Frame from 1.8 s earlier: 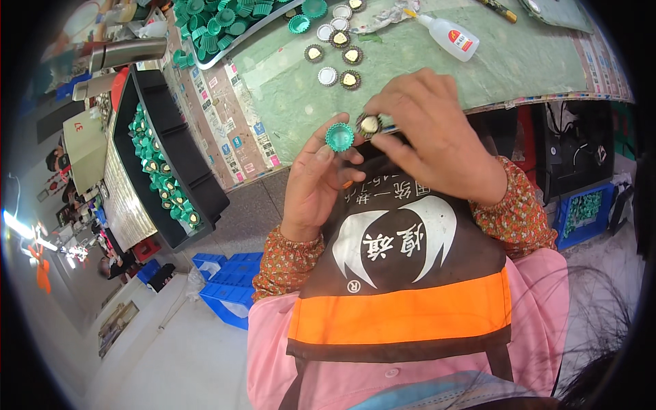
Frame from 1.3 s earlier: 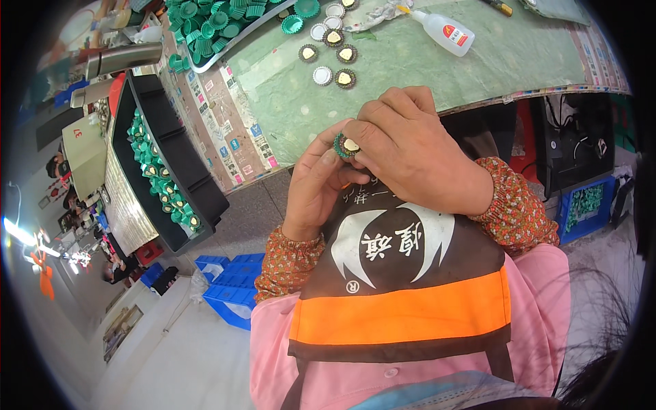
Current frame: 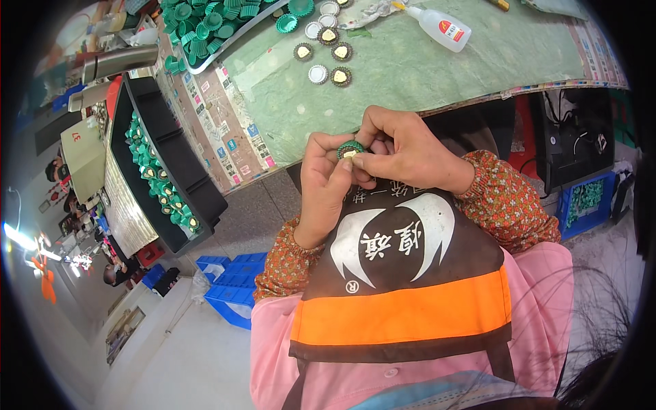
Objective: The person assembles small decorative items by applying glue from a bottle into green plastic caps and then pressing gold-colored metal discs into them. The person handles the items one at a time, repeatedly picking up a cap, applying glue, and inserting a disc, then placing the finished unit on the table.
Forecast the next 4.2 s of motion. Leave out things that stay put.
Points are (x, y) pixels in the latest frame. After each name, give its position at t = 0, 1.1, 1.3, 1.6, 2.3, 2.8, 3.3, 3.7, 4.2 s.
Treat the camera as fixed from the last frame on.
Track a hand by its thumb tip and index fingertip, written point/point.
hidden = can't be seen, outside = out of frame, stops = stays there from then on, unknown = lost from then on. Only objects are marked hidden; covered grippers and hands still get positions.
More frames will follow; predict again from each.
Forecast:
white glue bottle with yellow nozzle: (444, 29) (444, 29) (441, 27) (433, 29) (393, 103) (391, 106) (405, 162) (400, 164) (403, 155)
green fluted plastic cap: (287, 24) (287, 24) (287, 24) (292, 28) (368, 135) (347, 135) (339, 135) stops
left hand: (349, 157)/(348, 139) (153, 164)/(159, 134) (260, 59)/(261, 48) (294, 32)/(283, 22) (349, 129)/(361, 112) (333, 140)/(354, 112) (326, 145)/(342, 112) (334, 150)/(343, 116) (330, 149)/(340, 125)
right hand: (360, 159)/(373, 149) (457, 31)/(460, 14) (441, 36)/(441, 4) (437, 39)/(434, 6) (371, 125)/(374, 101) (390, 123)/(389, 89) (389, 172)/(389, 142) (383, 173)/(387, 149) (388, 166)/(389, 137)

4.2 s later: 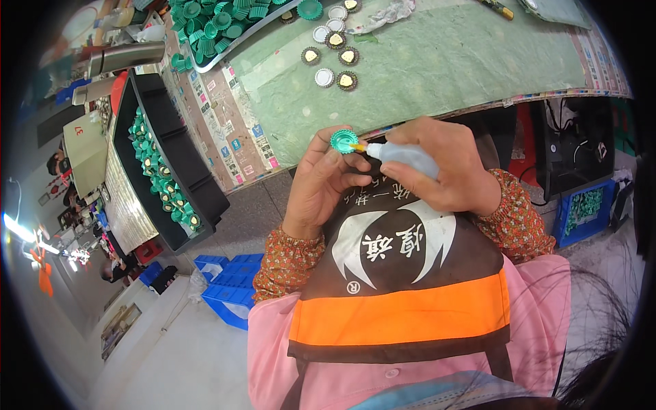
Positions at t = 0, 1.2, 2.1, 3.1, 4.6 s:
white glue bottle with yellow nozzle: (406, 159) (450, 46) (445, 30) stops
green fluted plastic cap: (344, 141) (306, 137) (304, 131) (321, 136) (340, 146)
dark disc with gold heart: (348, 56) (348, 56) (365, 64) (386, 85) (346, 147)
left hand: (334, 151)/(344, 128) (320, 148)/(289, 130) (309, 144)/(297, 114) (312, 148)/(319, 114) (341, 155)/(342, 124)
right hand: (391, 169)/(393, 142) (443, 51)/(447, 31) (373, 68)/(368, 55) (400, 94)/(392, 74) (360, 165)/(358, 145)

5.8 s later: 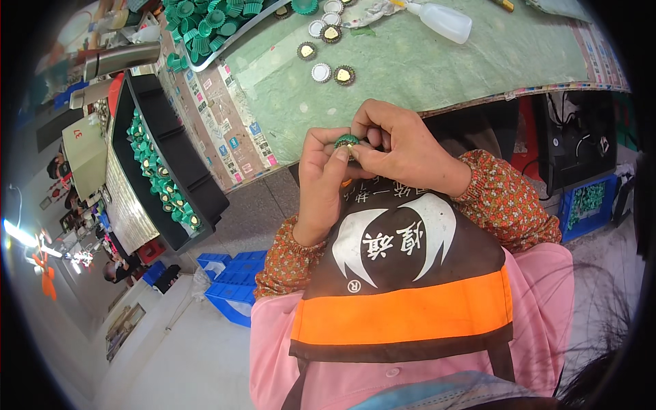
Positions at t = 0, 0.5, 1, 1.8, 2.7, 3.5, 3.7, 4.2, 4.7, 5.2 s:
white glue bottle with yellow nozzle: (445, 22) (445, 22) (445, 22) (442, 22) (358, 30) (368, 49) (383, 54) (384, 74) (384, 79) (390, 85)
green fluted plastic cap: (304, 5) (304, 5) (304, 5) (304, 5) (332, 53) (346, 75) (349, 79) (351, 95) (351, 101) (352, 113)
green fluted plastic cap: hidden hidden hidden hidden (326, 49) (306, 78) (272, 77) (258, 85) (245, 78) (237, 70)
left hand: (342, 147)/(346, 133) (335, 146)/(337, 131) (347, 150)/(344, 137) (264, 49)/(254, 35) (320, 57)/(312, 51) (297, 81)/(293, 72) (269, 83)/(260, 57) (257, 90)/(268, 55) (252, 73)/(245, 62) (330, 111)/(338, 102)
right hand: (361, 152)/(370, 138) (349, 148)/(360, 145) (359, 150)/(366, 145) (446, 36)/(449, 6) (343, 47)/(351, 23) (350, 70)/(348, 45) (365, 71)/(354, 49) (372, 88)/(357, 72) (370, 91)/(358, 76) (369, 108)/(365, 79)

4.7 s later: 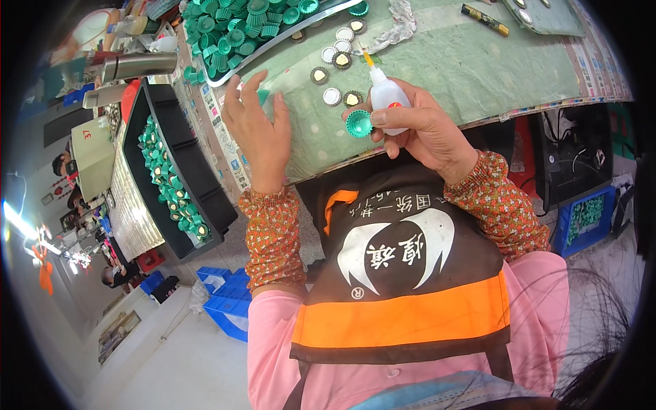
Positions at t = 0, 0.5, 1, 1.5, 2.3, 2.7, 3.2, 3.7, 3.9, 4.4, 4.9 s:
white glue bottle with yellow nozzle: (390, 105) (395, 110) (391, 121) (384, 131) (380, 132) (404, 154) (403, 179) (401, 178) (401, 177) (423, 123) (441, 81)
green fluted plastic cap: (359, 124) (360, 135) (358, 138) (353, 150) (358, 146) (342, 147) (347, 150) (352, 153) (352, 154) (338, 153) (326, 147)
left hand: (269, 93)/(262, 81) (340, 133)/(347, 125) (338, 138)/(348, 125) (346, 149)/(336, 139) (353, 154)/(360, 130) (326, 155)/(345, 125) (335, 158)/(350, 130) (340, 161)/(355, 132) (340, 161)/(356, 136) (330, 159)/(335, 146) (335, 159)/(313, 138)
right hand: (377, 115)/(366, 100) (376, 131)/(372, 104) (371, 141)/(372, 114) (364, 150)/(369, 122) (368, 146)/(376, 121) (392, 163)/(394, 136) (390, 187)/(397, 168) (388, 185)/(393, 167) (389, 183)/(393, 164) (413, 129)/(416, 99) (435, 89)/(438, 67)

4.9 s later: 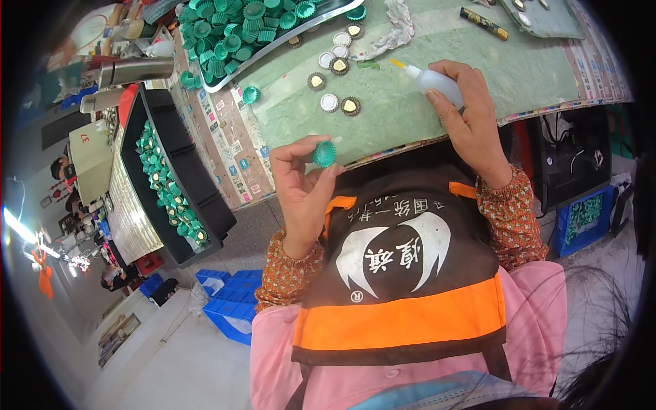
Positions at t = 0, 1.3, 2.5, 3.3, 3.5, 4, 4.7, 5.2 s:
white glue bottle with yellow nozzle: (439, 87) (436, 59) stops
green fluted plastic cap: (324, 154) hidden (337, 157) (343, 167) (344, 165) (348, 161) (349, 167) (313, 166)
dark disc with gold heart: (338, 66) (337, 69) (352, 157) (346, 167) (348, 166) (349, 167) (349, 169) (313, 168)
right hand: (433, 94)/(436, 72) (351, 67)/(347, 60) (367, 168)/(357, 142) (368, 182)/(354, 157) (365, 181)/(360, 163) (365, 171)/(368, 157) (369, 155)/(367, 162) (361, 161)/(366, 156)

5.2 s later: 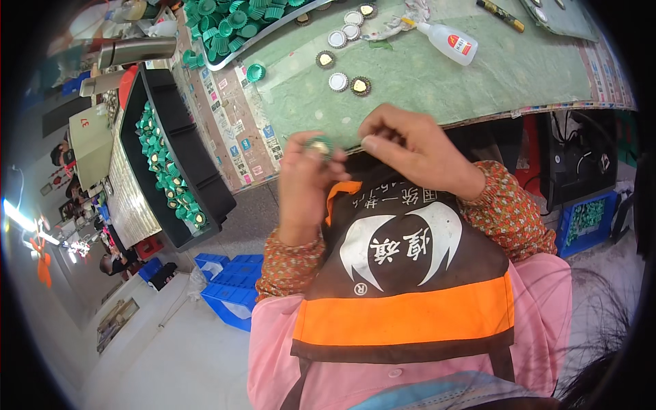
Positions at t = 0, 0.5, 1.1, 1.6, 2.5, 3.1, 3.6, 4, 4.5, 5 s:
white glue bottle with yellow nozzle: (451, 43) (450, 44) (444, 51) (406, 103) (411, 170) (407, 174) (408, 171) (442, 105) (445, 72) (445, 56)
green fluted plastic cap: (255, 73) (255, 73) (280, 93) (380, 130) (350, 136) (352, 142) (356, 144) (341, 141) (325, 138) (301, 129)
left hand: (314, 149)/(321, 137) (229, 100)/(224, 89) (283, 90)/(281, 78) (374, 135)/(382, 112) (338, 150)/(345, 115) (346, 155)/(345, 120) (348, 156)/(352, 126) (330, 147)/(342, 131) (333, 152)/(312, 126) (309, 145)/(284, 117)
right hand: (370, 144)/(375, 139) (458, 55)/(460, 25) (436, 56)/(436, 35) (384, 117)/(389, 87) (396, 180)/(397, 150) (391, 183)/(399, 161) (392, 179)/(398, 156) (427, 114)/(432, 88) (438, 80)/(439, 53) (442, 64)/(444, 38)

